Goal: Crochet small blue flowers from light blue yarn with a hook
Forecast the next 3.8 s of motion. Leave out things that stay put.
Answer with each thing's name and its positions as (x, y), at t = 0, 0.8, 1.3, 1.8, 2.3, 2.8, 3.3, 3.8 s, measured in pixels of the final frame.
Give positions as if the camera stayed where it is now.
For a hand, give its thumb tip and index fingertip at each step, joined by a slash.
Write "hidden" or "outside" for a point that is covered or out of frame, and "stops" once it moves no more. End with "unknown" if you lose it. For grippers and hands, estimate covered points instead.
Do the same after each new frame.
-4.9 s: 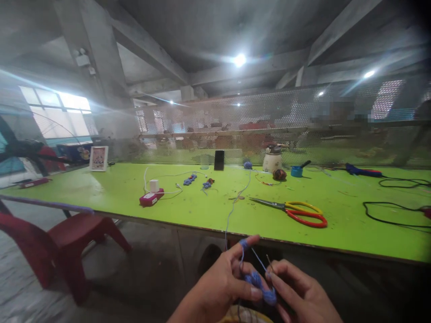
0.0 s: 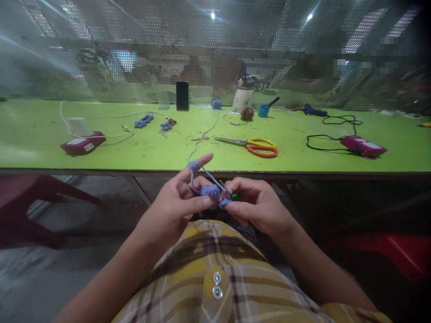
light blue crochet flower with working yarn: (215, 195) (218, 196) (215, 196) (217, 201) (216, 204) (216, 204) (216, 203) (221, 201)
thin metal crochet hook: (226, 191) (231, 186) (228, 190) (227, 201) (227, 207) (226, 204) (228, 206) (235, 203)
left hand: (220, 200)/(212, 157) (224, 202)/(209, 162) (222, 199)/(210, 165) (224, 203)/(217, 171) (225, 204)/(220, 175) (223, 203)/(220, 177) (222, 201)/(220, 179) (225, 202)/(226, 175)
right hand: (222, 209)/(225, 201) (228, 203)/(229, 197) (233, 199)/(225, 189) (247, 204)/(226, 205) (250, 206)/(226, 207) (251, 207)/(231, 208) (250, 211)/(229, 210) (259, 204)/(236, 200)

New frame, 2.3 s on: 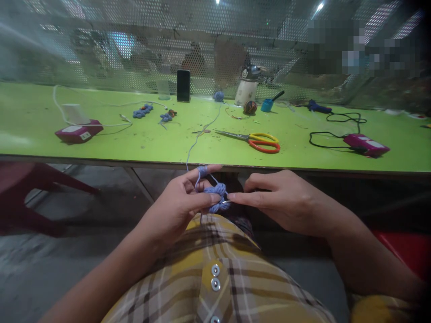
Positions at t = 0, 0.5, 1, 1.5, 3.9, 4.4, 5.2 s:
light blue crochet flower with working yarn: (217, 197) (216, 197) (217, 196) (222, 194) hidden (209, 202) (216, 202)
thin metal crochet hook: (228, 200) (227, 197) (229, 200) (236, 197) (225, 180) (225, 188) (233, 205)
right hand: (251, 200)/(227, 200) (252, 201)/(232, 202) (251, 204)/(230, 203) (260, 198)/(237, 194) (228, 216)/(221, 200) (236, 200)/(225, 191) (259, 204)/(232, 207)

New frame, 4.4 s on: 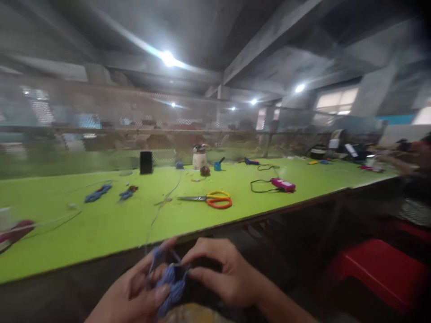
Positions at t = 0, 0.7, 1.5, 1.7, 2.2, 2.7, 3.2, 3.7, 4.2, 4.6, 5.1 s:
light blue crochet flower with working yarn: (170, 289) (172, 286) (171, 292) (171, 293) (172, 294) (173, 293) (173, 291) (172, 281) (166, 258) (167, 260) (168, 268)
thin metal crochet hook: (181, 265) (189, 283) (190, 292) (189, 293) (189, 292) (188, 290) (188, 287) (184, 278) (175, 254) (173, 249) (185, 261)
left hand: (174, 281)/(172, 239) (179, 283)/(178, 233) (180, 287)/(182, 243) (180, 286)/(181, 243) (181, 288)/(182, 245) (181, 286)/(182, 248) (181, 283)/(181, 248) (182, 276)/(179, 244) (167, 271)/(166, 235) (168, 268)/(156, 233) (171, 266)/(153, 228)
right hand: (191, 276)/(182, 268) (210, 272)/(188, 285) (211, 280)/(189, 293) (211, 282)/(189, 292) (208, 290)/(191, 294) (211, 286)/(191, 290) (209, 285)/(197, 286) (204, 275)/(193, 278) (191, 259)/(172, 258) (173, 258)/(174, 256) (197, 261)/(186, 265)

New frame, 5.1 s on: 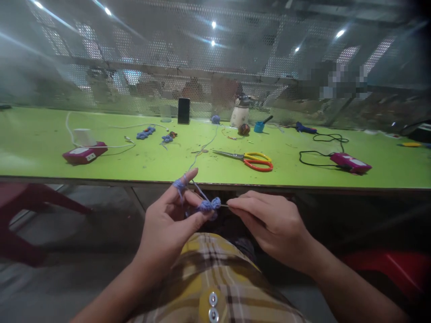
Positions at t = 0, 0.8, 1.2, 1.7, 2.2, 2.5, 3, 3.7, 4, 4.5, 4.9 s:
light blue crochet flower with working yarn: (210, 206) (209, 213) (205, 207) (200, 207) (202, 209) (199, 210) (202, 217) (208, 229) (211, 236) (214, 236) (210, 228)
thin metal crochet hook: (226, 205) (226, 213) (222, 209) (217, 213) (219, 214) (217, 217) (217, 219) (224, 228) (226, 235) (228, 237) (225, 232)
left hand: (215, 206)/(196, 169) (214, 209)/(208, 181) (216, 207)/(207, 176) (216, 215)/(208, 185) (217, 220)/(214, 187) (215, 223)/(215, 189) (214, 230)/(220, 193) (219, 248)/(229, 197) (220, 256)/(235, 201) (219, 255)/(236, 208) (220, 249)/(229, 205)
right hand: (239, 210)/(226, 209) (234, 216)/(228, 220) (224, 213)/(221, 217) (219, 216)/(220, 221) (223, 218)/(222, 223) (222, 220)/(221, 226) (222, 221)/(220, 226) (234, 226)/(231, 235) (235, 230)/(232, 243) (238, 232)/(233, 243) (234, 231)/(231, 234)

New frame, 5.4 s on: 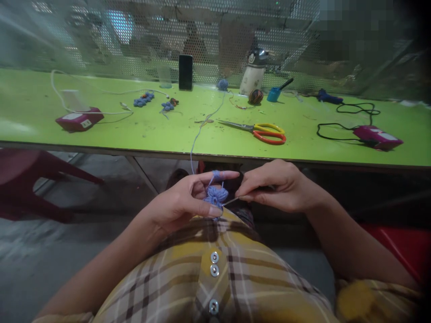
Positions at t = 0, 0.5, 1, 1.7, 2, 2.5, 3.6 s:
light blue crochet flower with working yarn: (216, 197) (214, 195) (211, 186) (215, 179) (214, 180) (211, 176) (214, 173)
thin metal crochet hook: (231, 201) (228, 198) (224, 191) (226, 180) (227, 182) (221, 179) (220, 177)
left hand: (225, 216)/(238, 175) (225, 214)/(235, 176) (223, 200)/(229, 175) (225, 179)/(225, 163) (225, 181)/(225, 151) (219, 179)/(218, 146) (214, 178)/(222, 150)
right hand: (244, 198)/(240, 204) (240, 198)/(235, 202) (230, 193)/(226, 198) (232, 188)/(224, 178) (229, 186)/(221, 178) (223, 186)/(218, 176) (220, 176)/(217, 173)

